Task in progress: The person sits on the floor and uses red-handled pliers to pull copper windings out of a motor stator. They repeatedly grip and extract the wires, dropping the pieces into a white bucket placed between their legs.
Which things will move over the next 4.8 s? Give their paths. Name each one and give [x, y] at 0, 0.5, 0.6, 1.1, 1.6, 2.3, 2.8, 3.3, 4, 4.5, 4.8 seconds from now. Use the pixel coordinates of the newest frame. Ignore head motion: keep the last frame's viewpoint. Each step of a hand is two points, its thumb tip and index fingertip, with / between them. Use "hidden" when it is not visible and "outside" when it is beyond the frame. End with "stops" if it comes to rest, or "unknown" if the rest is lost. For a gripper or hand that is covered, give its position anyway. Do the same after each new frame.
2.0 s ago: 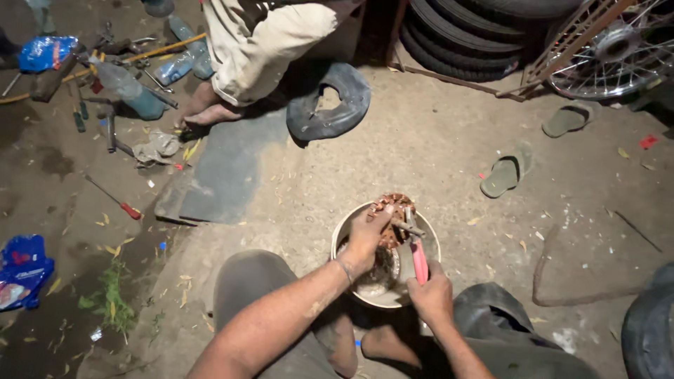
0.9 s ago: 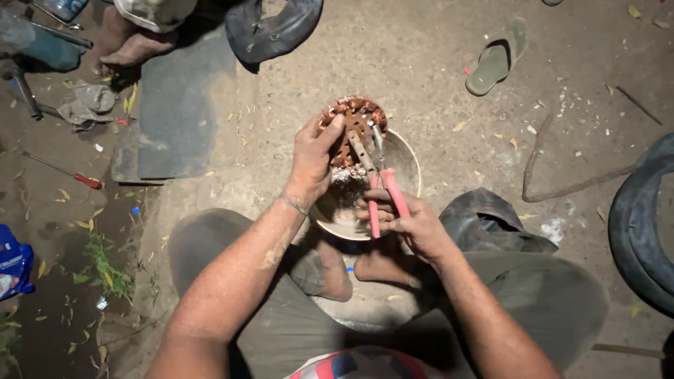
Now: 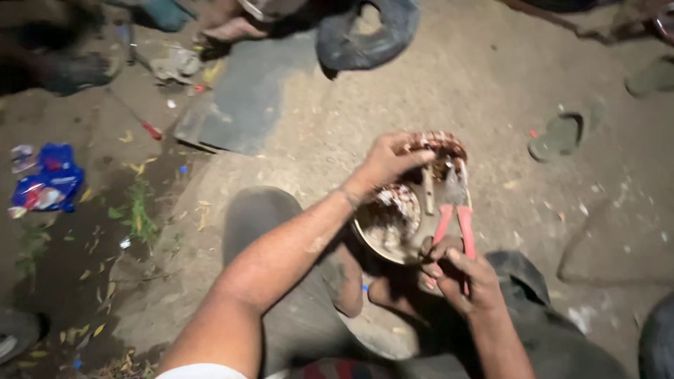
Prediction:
copper-wound motor stator: [434, 158] [413, 173] [417, 167] [420, 171] [417, 178] [429, 175] [421, 183] [391, 177] [414, 146] [420, 159] [427, 152]
red-handled pliers: [455, 211] [440, 206] [443, 202] [457, 203] [456, 203] [461, 223] [441, 217] [430, 216] [423, 222] [421, 232] [425, 223]
left hand: [431, 156]/[437, 144] [416, 156]/[418, 154] [415, 153]/[417, 152] [414, 151]/[423, 154] [418, 163]/[419, 162] [426, 166]/[430, 157] [430, 165]/[427, 168] [406, 144]/[403, 154] [422, 149]/[423, 135] [420, 154]/[429, 142] [426, 147]/[430, 135]
right hand: [457, 256]/[441, 256] [417, 233]/[435, 234] [423, 231]/[438, 226] [445, 236]/[454, 228] [441, 233]/[458, 206] [450, 265]/[444, 256] [415, 244]/[411, 241] [427, 251]/[427, 238] [418, 258]/[423, 245] [415, 276]/[409, 268] [413, 258]/[429, 232]

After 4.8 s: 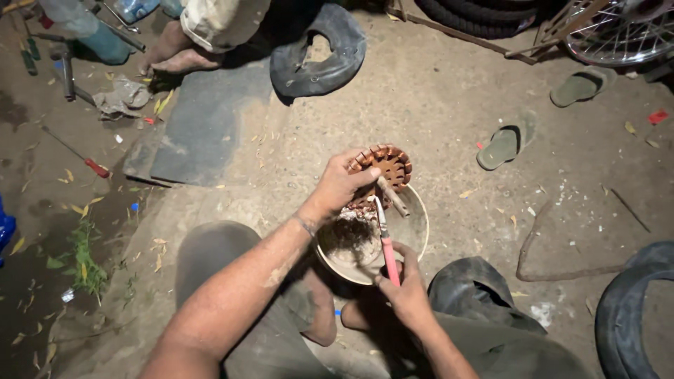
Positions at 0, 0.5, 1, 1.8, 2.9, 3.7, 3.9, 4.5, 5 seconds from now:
copper-wound motor stator: [380, 177] [388, 201] [380, 199] [354, 167] [371, 193] [381, 209] [387, 215] [379, 203] [350, 179]
red-handled pliers: [386, 244] [377, 273] [379, 277] [401, 269] [379, 261] [409, 253] [407, 248] [407, 246] [421, 243]
left hand: [378, 172]/[381, 160] [385, 188]/[392, 181] [373, 179]/[386, 178] [339, 149]/[351, 147] [357, 178]/[365, 174] [371, 188]/[380, 187] [378, 194]/[386, 191] [376, 178]/[382, 176] [354, 147]/[355, 146]
right hand: [378, 281]/[391, 253] [361, 314]/[364, 299] [387, 327]/[371, 309] [386, 313]/[376, 293] [382, 303]/[341, 269] [393, 272]/[384, 251] [394, 268]/[388, 253] [399, 265]/[393, 245] [419, 247]/[417, 234]

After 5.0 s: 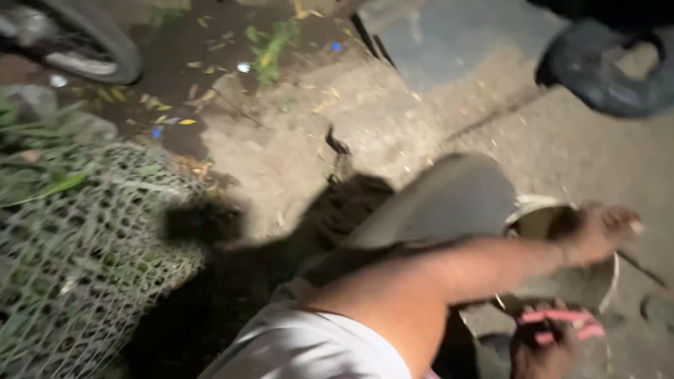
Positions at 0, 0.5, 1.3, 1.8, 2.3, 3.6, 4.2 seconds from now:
copper-wound motor stator: [618, 226] [642, 241] [646, 261] [588, 244] [582, 230] [570, 274] [566, 272]
red-handled pliers: [569, 321] [606, 341] [622, 368] [558, 364] outside [584, 311] [603, 315]
left hand: outside outside outside [612, 227]/[617, 231] [611, 204]/[609, 206] [593, 260]/[586, 261] [585, 268]/[588, 264]
right hand: [565, 322]/[572, 311] [581, 324]/[589, 325] [572, 341]/[582, 335] [525, 353]/[544, 355] [562, 367]/[605, 366] [547, 283]/[552, 287] [562, 285]/[578, 298]

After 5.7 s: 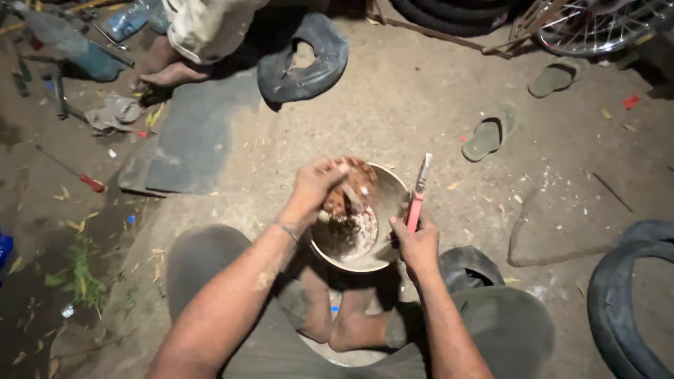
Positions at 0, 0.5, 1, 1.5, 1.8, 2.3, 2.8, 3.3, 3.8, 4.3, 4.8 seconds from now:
copper-wound motor stator: [349, 187] [334, 169] [339, 175] [338, 171] [339, 173] [344, 174] [349, 177] [348, 179] [338, 178] [336, 172] [349, 174]
red-handled pliers: [417, 200] [378, 216] [366, 219] [374, 219] [379, 222] [375, 223] [379, 209] [381, 200] [372, 205] [379, 220] [369, 215]
left hand: [346, 170]/[347, 173] [323, 150]/[320, 156] [325, 150]/[328, 149] [335, 164]/[328, 157] [338, 167]/[332, 160] [345, 173]/[342, 163] [348, 163]/[350, 162] [341, 163]/[345, 163] [332, 164]/[330, 167] [334, 171]/[326, 168] [345, 166]/[338, 167]
right hand: [392, 221]/[402, 207] [372, 242]/[366, 246] [378, 269]/[350, 232] [390, 260]/[366, 234] [399, 255]/[374, 235] [379, 258]/[361, 259] [363, 232]/[370, 225] [380, 228]/[400, 208] [367, 231]/[377, 212] [401, 239]/[373, 243] [353, 239]/[352, 241]

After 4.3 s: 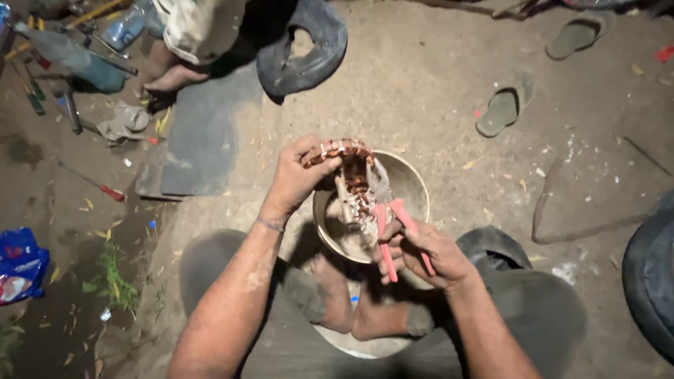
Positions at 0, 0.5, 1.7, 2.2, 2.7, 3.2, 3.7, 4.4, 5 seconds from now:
copper-wound motor stator: [340, 164] [354, 164] [360, 180] [360, 181] [355, 174] [368, 184] [361, 189] [357, 185] [366, 191]
red-handled pliers: [388, 211] [379, 204] [386, 219] [385, 220] [391, 204] [392, 208] [384, 207] [392, 232] [394, 227]
left hand: [338, 163]/[330, 160] [349, 156]/[343, 158] [352, 161]/[363, 153] [353, 165]/[365, 153] [353, 168]/[351, 156] [370, 178]/[364, 173] [365, 178]/[359, 172] [356, 182]/[353, 178] [361, 176]/[364, 168]
right hand: [411, 229]/[383, 234] [364, 229]/[364, 231] [377, 268]/[369, 251] [383, 269]/[377, 258] [383, 230]/[393, 213] [379, 239]/[379, 214] [374, 230]/[395, 212] [399, 274]/[379, 254] [389, 271]/[375, 246]

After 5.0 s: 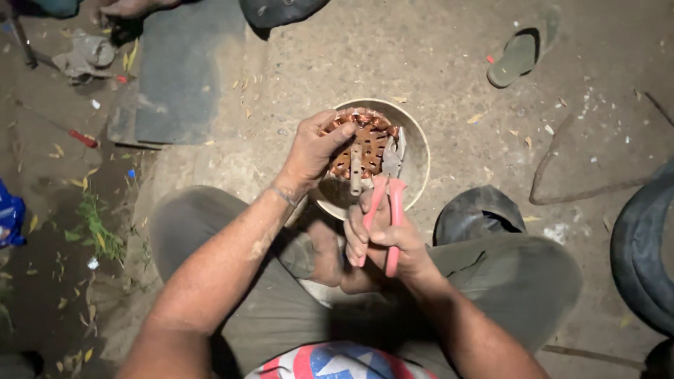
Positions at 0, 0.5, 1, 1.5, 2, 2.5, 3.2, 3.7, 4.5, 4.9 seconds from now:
copper-wound motor stator: [359, 144] [371, 162] [360, 148] [357, 146] [357, 139] [338, 135] [340, 122] [348, 135] [341, 132] [346, 121]
red-handled pliers: [389, 188] [418, 179] [405, 183] [382, 186] [376, 187] [372, 197] [376, 173] [376, 158] [371, 162] [377, 166]
small clump of copper wire: [394, 132] [412, 114] [411, 136] hidden hidden hidden hidden hidden hidden hidden
left hand: [354, 127]/[358, 117] [354, 135]/[376, 132] [350, 123]/[356, 129] [346, 123]/[351, 129] [361, 128]/[350, 130] [341, 134]/[330, 131] [350, 121]/[350, 110] [348, 113]/[348, 116] [340, 114]/[335, 119] [353, 116]/[342, 113]
right hand: [380, 236]/[367, 208] [430, 236]/[402, 210] [408, 217]/[378, 187] [388, 229]/[338, 191] [373, 238]/[339, 196] [380, 244]/[347, 218] [367, 205]/[365, 204] [371, 176]/[389, 159] [359, 183]/[354, 171] [374, 190]/[353, 172]

